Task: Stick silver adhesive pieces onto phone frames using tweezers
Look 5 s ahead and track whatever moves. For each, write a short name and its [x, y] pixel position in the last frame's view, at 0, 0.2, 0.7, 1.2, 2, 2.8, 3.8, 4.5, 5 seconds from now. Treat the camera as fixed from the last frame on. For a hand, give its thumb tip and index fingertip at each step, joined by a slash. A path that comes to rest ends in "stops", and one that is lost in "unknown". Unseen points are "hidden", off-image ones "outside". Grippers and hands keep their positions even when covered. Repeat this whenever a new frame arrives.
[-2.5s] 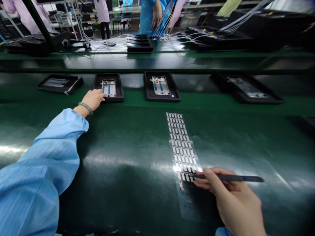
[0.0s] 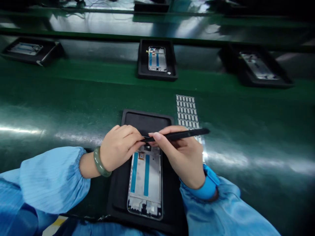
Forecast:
black tweezers: [176, 135] [188, 143] [186, 148] [173, 140] [169, 150] [177, 142] [176, 143] [173, 147] [173, 137]
left hand: [144, 140]/[143, 141] [142, 140]/[144, 140] [143, 141]/[144, 141] [142, 146]/[140, 134] [141, 146]/[144, 138] [143, 147]/[142, 139] [143, 147]/[141, 142] stops
right hand: [154, 134]/[158, 134] [158, 141]/[164, 136] [155, 145]/[159, 142] [151, 139]/[152, 136] [149, 144]/[149, 142] [153, 140]/[155, 137] [152, 141]/[154, 138] [150, 143]/[151, 141] [152, 137]/[154, 132]

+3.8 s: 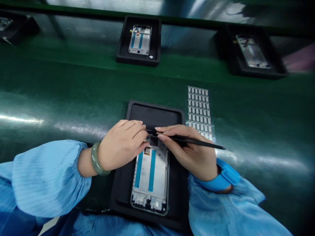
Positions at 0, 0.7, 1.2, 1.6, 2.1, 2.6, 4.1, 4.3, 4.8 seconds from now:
black tweezers: [188, 140] [184, 144] [184, 133] [298, 161] [233, 176] [251, 175] [189, 134] stops
sheet of silver adhesive pieces: [200, 119] [200, 119] [200, 119] [200, 119] [200, 119] [203, 133] [200, 115] stops
small silver adhesive piece: hidden hidden hidden hidden [196, 169] [208, 169] [150, 135] stops
left hand: [149, 142]/[146, 137] [149, 141]/[146, 137] [149, 142]/[146, 137] [147, 142]/[145, 135] [187, 209]/[189, 184] [192, 206]/[191, 181] [142, 153]/[143, 141] [142, 153]/[143, 141] [141, 153]/[149, 140]
right hand: [159, 136]/[162, 134] [158, 139]/[159, 137] [160, 132]/[163, 128] [228, 141]/[244, 142] [209, 166]/[212, 167] [234, 165]/[230, 168] [163, 131]/[168, 132] stops

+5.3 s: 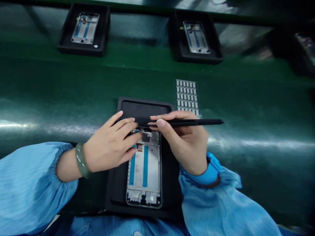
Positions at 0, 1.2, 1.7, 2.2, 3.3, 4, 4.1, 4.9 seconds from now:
black tweezers: [185, 123] [175, 123] [174, 125] [174, 126] [173, 127] [163, 131] [167, 132] [170, 127]
right hand: [158, 122]/[163, 118] [150, 124]/[153, 121] [149, 126]/[153, 122] [149, 126]/[153, 122] [149, 126]/[151, 123] [146, 126]/[145, 126] [148, 126]/[149, 125] [149, 124]/[151, 123]

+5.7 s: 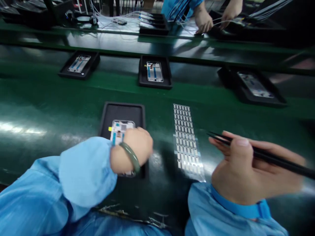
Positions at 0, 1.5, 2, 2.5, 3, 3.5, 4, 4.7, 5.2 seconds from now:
black tweezers: [261, 154] [262, 168] [248, 170] [256, 180] [268, 192] [266, 192] [263, 191] [255, 181] [237, 159]
black tray with phone frame: [122, 139] [123, 72] stops
black tray with phone frame: [80, 64] [76, 63] [83, 84] [96, 124] [144, 162] stops
sheet of silver adhesive pieces: [186, 138] [186, 138] [186, 138] [186, 138] [186, 138] [189, 144] [194, 147] [192, 144] [192, 132]
small silver adhesive piece: hidden hidden hidden hidden hidden hidden hidden [214, 174] [188, 154]
left hand: [150, 142]/[143, 139] [80, 82]/[73, 78] unknown
right hand: [233, 135]/[248, 139] [228, 152]/[236, 157] [218, 158]/[226, 161] [228, 167]/[233, 169] [243, 175]/[246, 178] [241, 176]/[242, 178] [241, 176]/[244, 178] [236, 170]/[235, 170] [216, 148]/[215, 147]

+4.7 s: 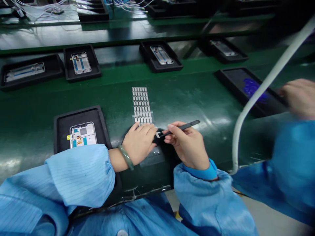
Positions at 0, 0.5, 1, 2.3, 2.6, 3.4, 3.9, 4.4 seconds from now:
black tweezers: [180, 128] [152, 116] [123, 116] [103, 112] [103, 112] [107, 111] stops
sheet of silver adhesive pieces: [143, 117] [140, 107] stops
small silver adhesive piece: [158, 134] [124, 127] [100, 130] [89, 127] [89, 127] [88, 127] hidden hidden
left hand: [154, 143]/[158, 129] [124, 131]/[123, 137] [98, 135]/[98, 141] [92, 148]/[89, 136] [92, 148]/[89, 136] [92, 145]/[93, 132] [93, 147]/[94, 132] [94, 147]/[94, 132]
right hand: [168, 125]/[171, 125] [137, 114]/[142, 113] [106, 119]/[111, 117] [90, 118]/[97, 118] [90, 117]/[97, 118] [93, 117]/[99, 114] stops

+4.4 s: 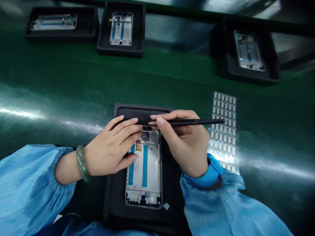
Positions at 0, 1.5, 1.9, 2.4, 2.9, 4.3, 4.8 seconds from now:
black tweezers: [185, 123] [177, 124] [176, 125] [175, 125] [177, 125] [185, 127] [175, 122]
right hand: [159, 119]/[163, 118] [151, 125]/[155, 120] [151, 125]/[155, 122] [150, 125]/[154, 121] [149, 125]/[153, 122] [153, 125]/[157, 121] [149, 123]/[153, 119]

